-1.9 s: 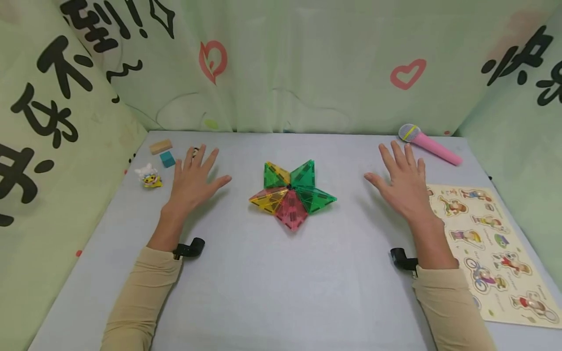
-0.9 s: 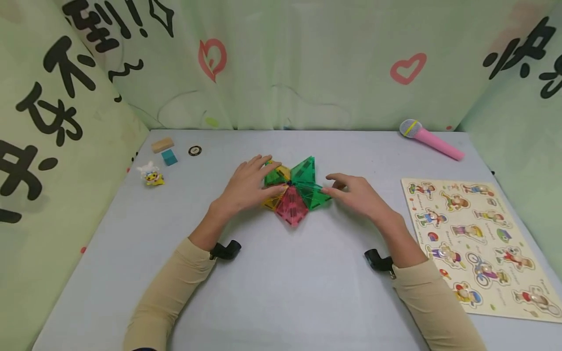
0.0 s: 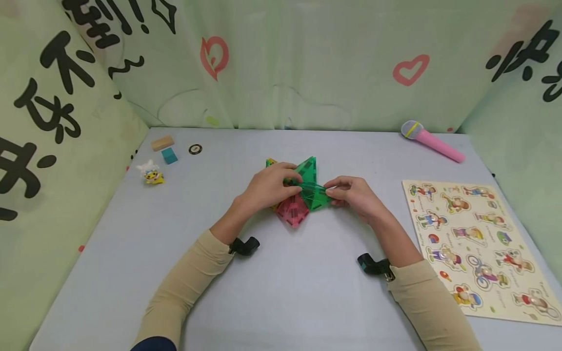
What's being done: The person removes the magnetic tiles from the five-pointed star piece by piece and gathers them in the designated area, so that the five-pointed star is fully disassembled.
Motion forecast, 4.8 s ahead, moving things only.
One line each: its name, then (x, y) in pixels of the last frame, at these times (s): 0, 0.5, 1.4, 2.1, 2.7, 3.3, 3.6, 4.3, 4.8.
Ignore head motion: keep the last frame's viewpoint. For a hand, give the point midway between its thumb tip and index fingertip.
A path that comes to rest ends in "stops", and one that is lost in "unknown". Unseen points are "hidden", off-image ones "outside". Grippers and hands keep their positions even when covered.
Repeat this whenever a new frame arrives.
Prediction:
dark green triangular tile: (314, 187) (315, 186) (316, 187) (320, 184) (322, 179) (354, 150) stops
right hand: (332, 189) (332, 189) (334, 192) (335, 191) (342, 185) (370, 157) (373, 149) (374, 157) (353, 172)

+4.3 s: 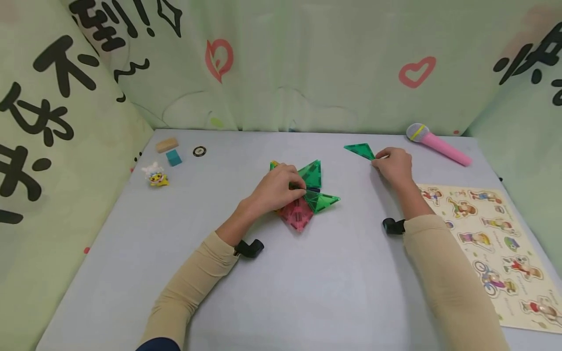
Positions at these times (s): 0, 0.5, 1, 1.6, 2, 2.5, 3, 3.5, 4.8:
light green triangular tile: (320, 201) (320, 201) (319, 202) (319, 202) (320, 202) (346, 178) (359, 168) stops
right hand: (380, 160) (358, 175) (335, 200) (335, 200) (337, 199) (364, 180) (376, 169) (379, 170) (329, 190)

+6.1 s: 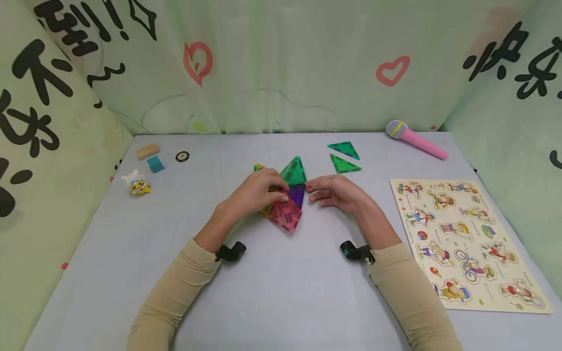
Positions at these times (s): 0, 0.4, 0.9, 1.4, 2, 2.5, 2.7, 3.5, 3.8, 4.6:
purple triangular tile: (298, 195) (298, 193) (298, 199) (299, 198) (314, 180) (319, 167) stops
right hand: (316, 185) (316, 184) (308, 190) (311, 188) (327, 173) (334, 163) (331, 164) (307, 202) (299, 211) (300, 207)

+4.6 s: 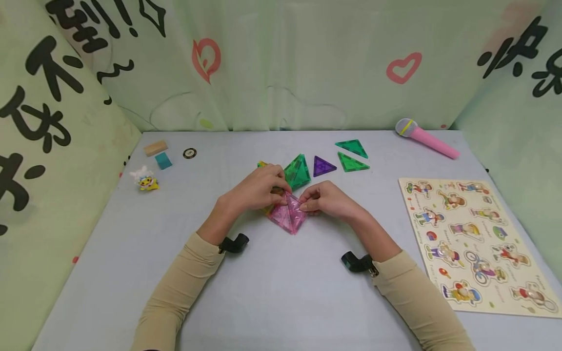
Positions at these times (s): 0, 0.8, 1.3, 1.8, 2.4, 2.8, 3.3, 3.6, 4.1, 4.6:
pink triangular tile: (296, 213) (323, 203) (366, 192) (370, 191) stops
left hand: (296, 198) (295, 201) (295, 202) (294, 202) (288, 198) (288, 200) (271, 197) (261, 213) (270, 219) (270, 217)
right hand: (307, 205) (335, 197) (375, 186) (382, 184) (316, 200) (296, 205) (293, 203) stops

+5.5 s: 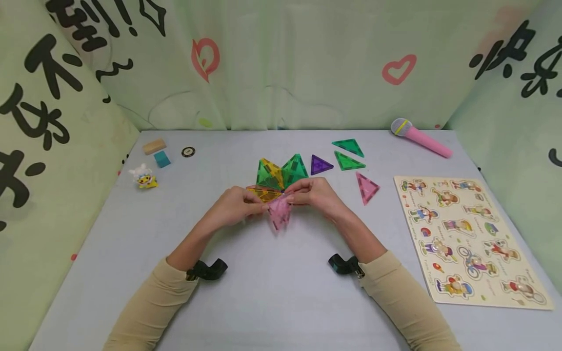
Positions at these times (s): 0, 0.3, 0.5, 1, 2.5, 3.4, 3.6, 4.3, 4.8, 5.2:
pink triangular tile: (277, 214) (275, 214) (276, 215) (274, 217) (281, 215) (336, 214) (355, 217) (365, 220) stops
small pink triangular tile: (285, 214) (285, 211) (284, 210) (285, 209) hidden (330, 188) stops
left hand: (274, 210) (277, 206) (277, 207) (278, 207) (284, 210) (259, 197) (260, 196) (261, 194) (265, 196) (265, 197)
right hand: (294, 195) (295, 195) (293, 196) (297, 199) (313, 194) (354, 201) (370, 203) (363, 195) (295, 194) (274, 190)

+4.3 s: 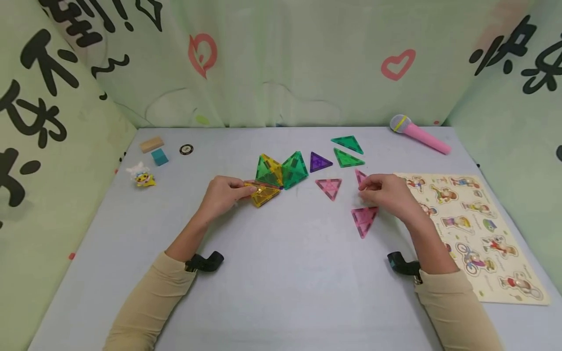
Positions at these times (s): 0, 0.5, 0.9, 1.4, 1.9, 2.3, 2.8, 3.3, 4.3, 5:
yellow triangular tile: (263, 195) (266, 198) (265, 200) (269, 203) (254, 198) (213, 167) (201, 165) stops
purple triangular tile: hidden hidden hidden hidden (270, 205) (269, 200) (268, 200) (269, 200) (270, 204) (259, 200)
left hand: (260, 192) (264, 194) (264, 195) (266, 199) (254, 192) (214, 166) (197, 171) (221, 170) (267, 187) (258, 180)
right hand: (363, 192) (294, 192) (273, 188) (274, 189) (275, 189) (276, 187) (276, 188) (277, 189) (281, 189) (280, 194)

